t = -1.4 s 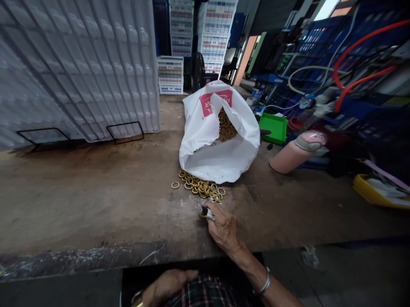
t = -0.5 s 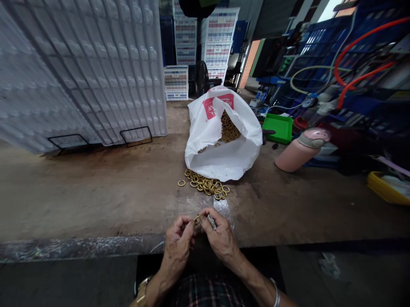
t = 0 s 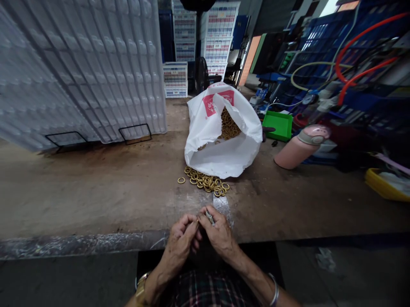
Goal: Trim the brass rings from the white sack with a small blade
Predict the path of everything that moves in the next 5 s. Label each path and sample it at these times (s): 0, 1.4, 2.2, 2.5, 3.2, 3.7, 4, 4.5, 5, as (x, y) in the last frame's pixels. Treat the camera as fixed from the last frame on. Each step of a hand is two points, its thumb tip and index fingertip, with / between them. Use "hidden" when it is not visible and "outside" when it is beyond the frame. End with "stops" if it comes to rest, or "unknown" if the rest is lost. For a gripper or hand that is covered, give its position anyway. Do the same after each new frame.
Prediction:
small blade with pale handle: (209, 217) (221, 199) (219, 200) (208, 209) (207, 210) (201, 217) (197, 215) (180, 183) (182, 193)
brass ring: (197, 220) (198, 229) (187, 233) hidden hidden hidden hidden (167, 237) (161, 231)
brass ring: hidden (217, 193) (209, 197) (195, 209) (195, 214) (192, 215) (189, 215) (173, 220) (165, 226)
left hand: (200, 219)/(199, 227) (198, 227)/(202, 238) (192, 216)/(191, 220) (194, 210)/(192, 210) (196, 213)/(197, 223) (192, 210)/(193, 221) (191, 213)/(191, 225) (173, 215)/(175, 220) (167, 211)/(169, 216)
right hand: (200, 213)/(200, 221) (222, 203)/(217, 198) (211, 197)/(210, 201) (196, 208)/(196, 214) (197, 207)/(199, 216) (204, 221)/(197, 221) (204, 221)/(195, 216) (183, 186)/(183, 182) (184, 195)/(183, 194)

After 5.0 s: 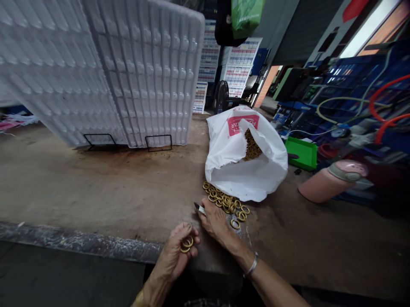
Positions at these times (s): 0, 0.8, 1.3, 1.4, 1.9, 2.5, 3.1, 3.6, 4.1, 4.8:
small blade with pale handle: (201, 209) (224, 229) (222, 229) (222, 228) (211, 240) (246, 227) (238, 228) (231, 229) stops
brass ring: hidden (209, 235) (209, 237) (208, 236) (205, 240) (211, 245) hidden hidden hidden hidden
brass ring: (235, 224) (235, 224) (235, 224) (235, 224) (235, 224) (235, 224) (227, 229) (218, 242) (215, 237) (214, 240)
left hand: (193, 226)/(191, 232) (207, 236)/(212, 237) (211, 236)/(210, 246) (210, 236)/(208, 246) (208, 232)/(205, 242) (214, 239)/(214, 245) (216, 239)/(212, 240) (214, 240)/(218, 241) (218, 237)/(213, 245) (216, 240)/(214, 247)
right hand: (203, 211)/(201, 209) (213, 228)/(214, 241) (213, 229)/(214, 238) (213, 228)/(213, 238) (217, 247)/(208, 242) (243, 227)/(244, 225) (233, 228)/(231, 228) (220, 235)/(219, 234) (215, 234)/(216, 241) (218, 231)/(214, 239)

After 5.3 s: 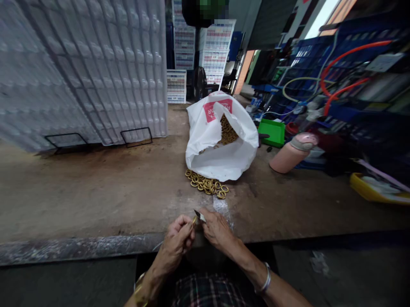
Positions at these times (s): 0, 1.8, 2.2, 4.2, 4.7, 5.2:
small blade with pale handle: (201, 217) (220, 197) (230, 201) hidden hidden hidden
brass ring: hidden (215, 196) (224, 200) hidden hidden hidden
right hand: (206, 223)/(198, 219) (227, 206)/(221, 192) (227, 201)/(222, 200) unknown

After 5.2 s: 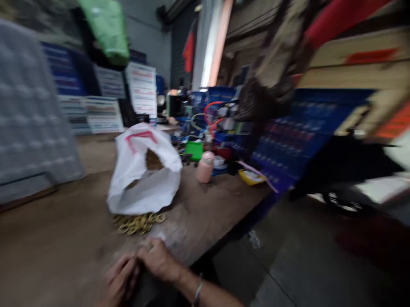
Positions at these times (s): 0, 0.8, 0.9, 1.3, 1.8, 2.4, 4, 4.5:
small blade with pale handle: hidden (149, 251) (145, 260) (141, 264) (140, 264) (141, 262) hidden (136, 260)
brass ring: hidden (135, 259) (131, 262) (128, 267) (127, 268) hidden (117, 274) (118, 278)
left hand: (135, 253)/(137, 268) (132, 259)/(133, 270) (131, 259)/(133, 270) (130, 260)/(133, 269) (129, 261)/(132, 271) (129, 261)/(129, 275) (106, 271)/(113, 283) (111, 274)/(114, 279)
right hand: (137, 254)/(140, 260) (142, 252)/(138, 259) (146, 261)/(139, 264) (147, 264)/(139, 266) stops

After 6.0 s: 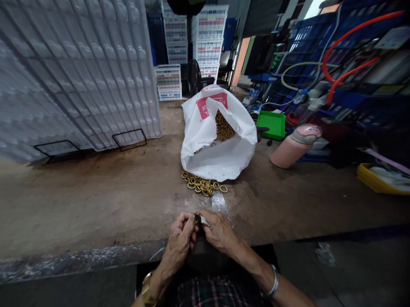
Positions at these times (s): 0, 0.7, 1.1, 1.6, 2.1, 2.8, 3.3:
small blade with pale handle: (202, 220) (224, 191) (226, 191) (210, 205) (207, 210) (208, 210) (200, 222)
brass ring: (195, 219) (196, 230) hidden hidden hidden hidden hidden
brass ring: (224, 188) (222, 191) (222, 193) (199, 219) (194, 220) stops
left hand: (194, 215)/(194, 224) (196, 220)/(197, 228) (190, 218)/(193, 224) (195, 218)/(193, 213) (195, 220)/(196, 226) stops
right hand: (207, 225)/(200, 223) (226, 194)/(224, 190) (226, 193)/(224, 191) (201, 214)/(200, 215) (196, 211)/(200, 224) (200, 211)/(198, 219) (204, 227)/(197, 226)

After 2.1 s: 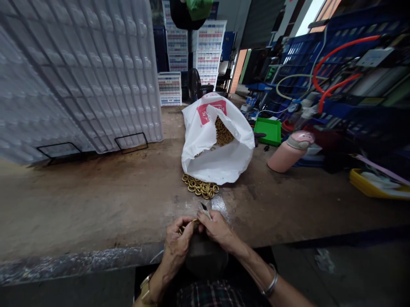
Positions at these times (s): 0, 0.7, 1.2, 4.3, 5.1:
small blade with pale handle: (207, 211) (208, 211) (200, 224) (215, 192) (221, 212)
right hand: (197, 213)/(200, 226) (200, 213)/(199, 221) (204, 229)/(197, 228) (218, 202)/(215, 188) (216, 212)/(213, 205)

